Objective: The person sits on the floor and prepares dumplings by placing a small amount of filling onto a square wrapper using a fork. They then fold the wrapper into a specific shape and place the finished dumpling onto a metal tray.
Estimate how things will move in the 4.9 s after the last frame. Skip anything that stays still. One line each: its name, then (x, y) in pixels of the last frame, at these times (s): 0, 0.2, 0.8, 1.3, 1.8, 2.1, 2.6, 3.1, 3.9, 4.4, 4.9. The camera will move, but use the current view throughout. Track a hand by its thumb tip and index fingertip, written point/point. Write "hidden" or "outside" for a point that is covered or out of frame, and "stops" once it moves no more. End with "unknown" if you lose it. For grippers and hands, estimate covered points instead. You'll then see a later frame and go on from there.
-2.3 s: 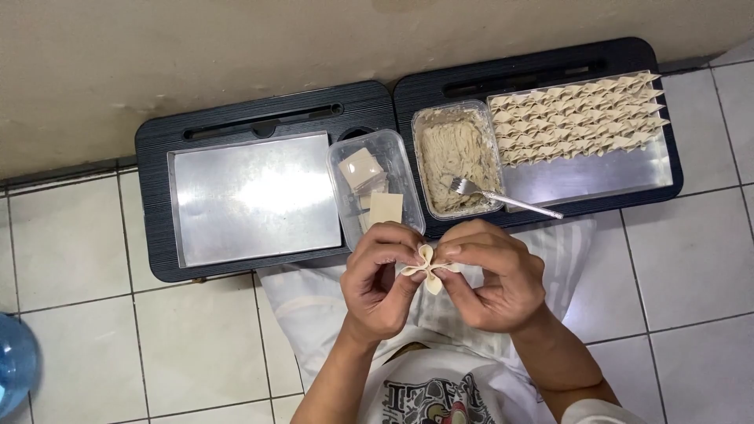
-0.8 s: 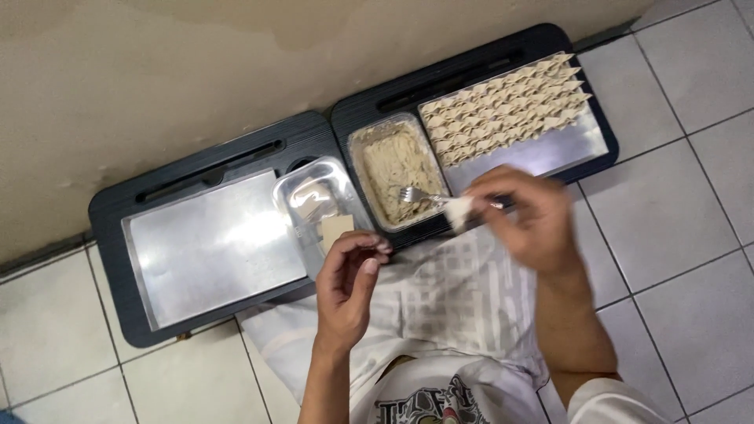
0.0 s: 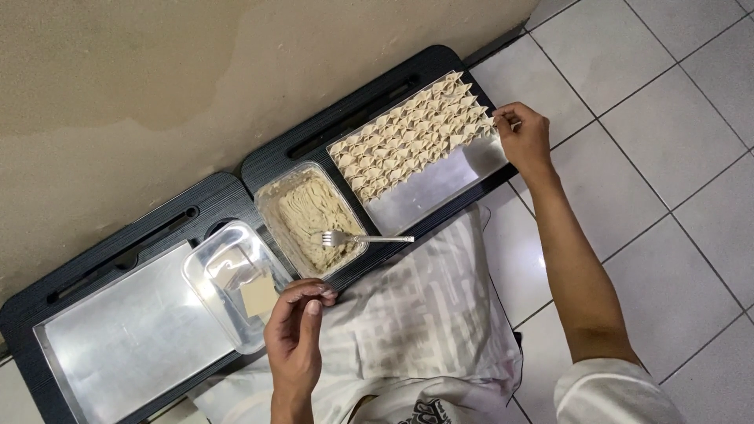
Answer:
thin stack of square wrappers: (259, 294) (259, 294) (259, 294) (259, 294) (259, 294) (259, 294) (259, 294) (259, 294) (272, 289) (275, 289) (245, 330)
left hand: (314, 300)/(324, 293) (318, 298)/(327, 290) (323, 298)/(331, 288) (320, 297)/(330, 289) (320, 298)/(330, 292) (316, 302)/(326, 293) (292, 307)/(303, 296) (251, 319)/(255, 307) (268, 325)/(261, 309) (282, 317)/(278, 315) (256, 336)/(273, 343)
right hand: (499, 119)/(492, 115) (499, 119)/(491, 116) (493, 111)/(487, 111) (493, 115)/(488, 104) (488, 130)/(494, 103) (491, 128)/(494, 103) (490, 146)/(496, 125) (343, 281)/(328, 264) (295, 296)/(277, 276) (293, 291)/(296, 288) (275, 324)/(274, 326)

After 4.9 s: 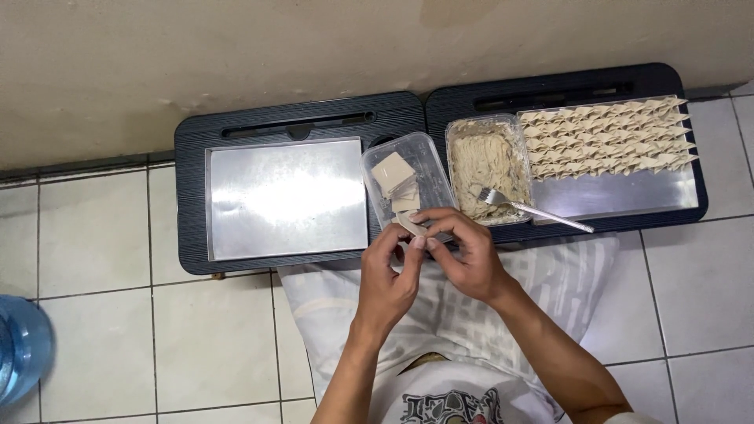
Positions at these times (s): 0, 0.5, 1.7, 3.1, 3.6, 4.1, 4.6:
thin stack of square wrappers: (410, 225) (416, 233) (420, 240) (427, 240) (428, 240) (431, 236) (421, 235)
right hand: (425, 235)/(423, 237) (430, 246)/(431, 244) (433, 248)/(433, 244) (433, 249)/(434, 244) (438, 247)/(437, 238) (443, 244)/(443, 237) (462, 224)/(465, 209)

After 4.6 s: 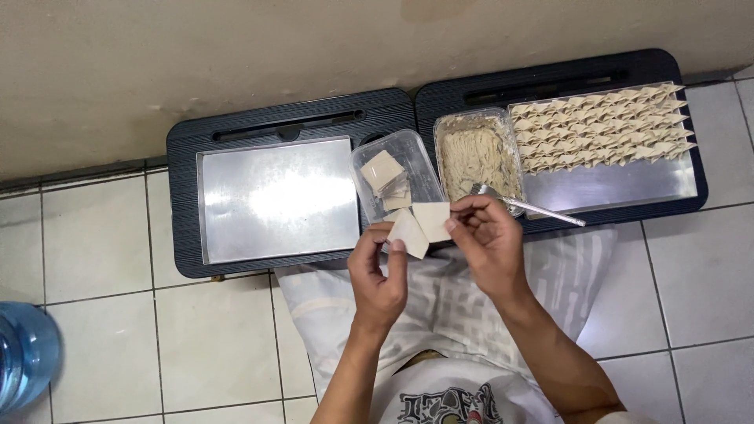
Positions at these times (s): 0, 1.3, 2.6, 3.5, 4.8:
metal fork: (524, 206) (524, 206) (524, 206) (515, 201) (517, 174)
square dumpling wrapper: (432, 220) (425, 232) (409, 165) (436, 216) (441, 221)
thin stack of square wrappers: (408, 233) (414, 208) stops
left hand: (395, 238)/(402, 249) (366, 226)/(355, 201) (365, 224)/(367, 195) (436, 224)/(456, 202) (441, 219)/(445, 222)
right hand: (451, 220)/(454, 205) (432, 228)/(436, 214) (417, 160)/(421, 145) (510, 216)/(517, 194) (547, 199)/(524, 182)

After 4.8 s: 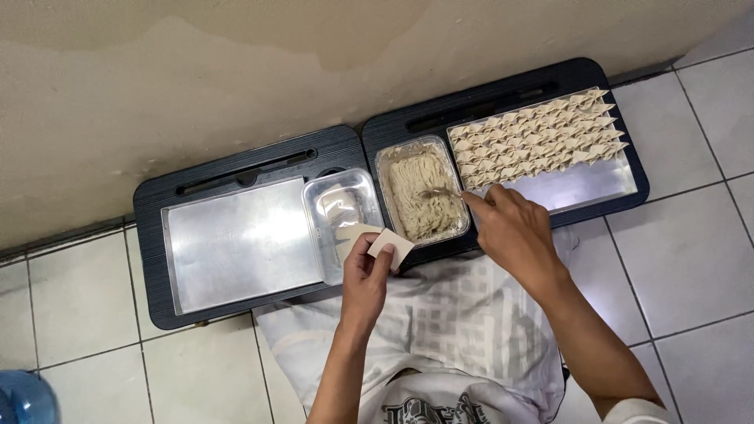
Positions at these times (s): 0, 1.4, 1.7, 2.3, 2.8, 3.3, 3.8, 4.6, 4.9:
metal fork: (457, 194) (456, 187) (465, 210) (450, 167) (458, 182) (454, 169) (466, 184) (471, 187) (473, 188)
square dumpling wrapper: (391, 247) (397, 256) (398, 257) (401, 259) (406, 262) (408, 262) (410, 262) (426, 260) (427, 261)
left hand: (390, 245)/(395, 248) (396, 253)/(401, 253) (398, 256)/(403, 256) (399, 259)/(404, 258) (404, 260)/(409, 260) (406, 260)/(411, 260) (408, 261)/(413, 260) (425, 259)/(429, 259) (426, 260)/(430, 261)
right hand: (488, 214)/(466, 200) (470, 209)/(466, 197) (484, 230)/(476, 222) (462, 177)/(458, 173) (474, 194)/(470, 200) (469, 184)/(462, 179) (487, 205)/(477, 195) (499, 202)/(481, 195) (495, 198)/(485, 194)

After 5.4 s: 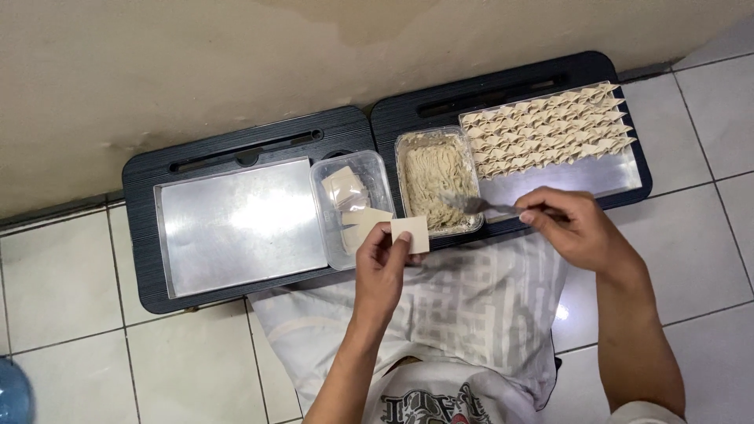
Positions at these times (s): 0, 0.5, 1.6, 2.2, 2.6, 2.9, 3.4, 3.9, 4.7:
metal fork: (495, 208) (466, 231) (479, 230) (487, 194) (469, 187) (474, 193) (484, 187) (476, 185) (487, 198)
square dumpling wrapper: (410, 234) (407, 232) (402, 235) (394, 231) (397, 232) (395, 233) (403, 235) (402, 235) (402, 228)
left hand: (405, 234)/(411, 235) (396, 234)/(397, 263) (391, 244)/(407, 272) (378, 239)/(395, 244) (380, 241)/(395, 229) (379, 240)/(395, 228) (387, 241)/(404, 230) (389, 239)/(408, 228) (387, 232)/(400, 252)
right hand: (524, 217)/(516, 212) (507, 229)/(484, 223) (532, 219)/(506, 222) (559, 217)/(523, 203) (504, 205)/(482, 194) (504, 208)/(476, 200) (508, 197)/(489, 189) (501, 199)/(486, 191) (516, 203)/(504, 195)

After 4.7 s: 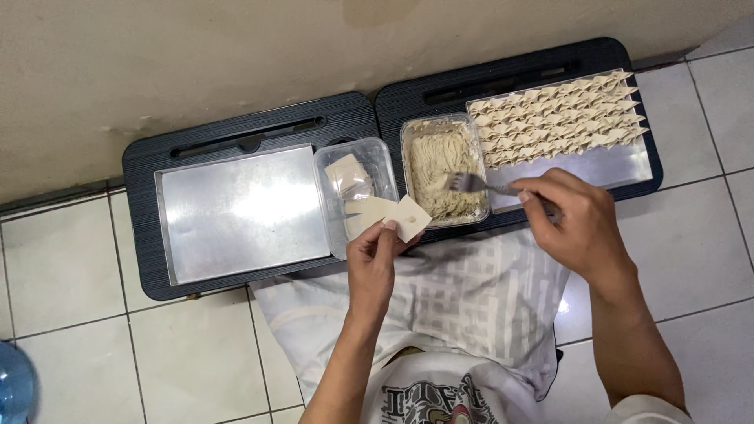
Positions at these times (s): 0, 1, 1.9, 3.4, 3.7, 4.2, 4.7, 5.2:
metal fork: (495, 188) (480, 162) (487, 183) (464, 230) (469, 225) (468, 221) (468, 221) (463, 217)
square dumpling wrapper: (408, 218) (391, 221) (397, 222) (393, 225) (395, 226) (397, 231) (400, 232) (403, 235)
left hand: (393, 222)/(405, 242) (371, 233)/(386, 230) (382, 226)/(390, 261) (386, 235)/(394, 263) (382, 234)/(404, 267) (384, 241)/(402, 242) (383, 236)/(394, 257) (389, 235)/(410, 240)
right hand: (525, 194)/(513, 185) (502, 170)/(498, 175) (512, 183)/(503, 182) (535, 233)/(481, 227) (538, 235)/(481, 217) (538, 225)/(488, 219) (539, 226)/(485, 217) (532, 219)/(478, 211)

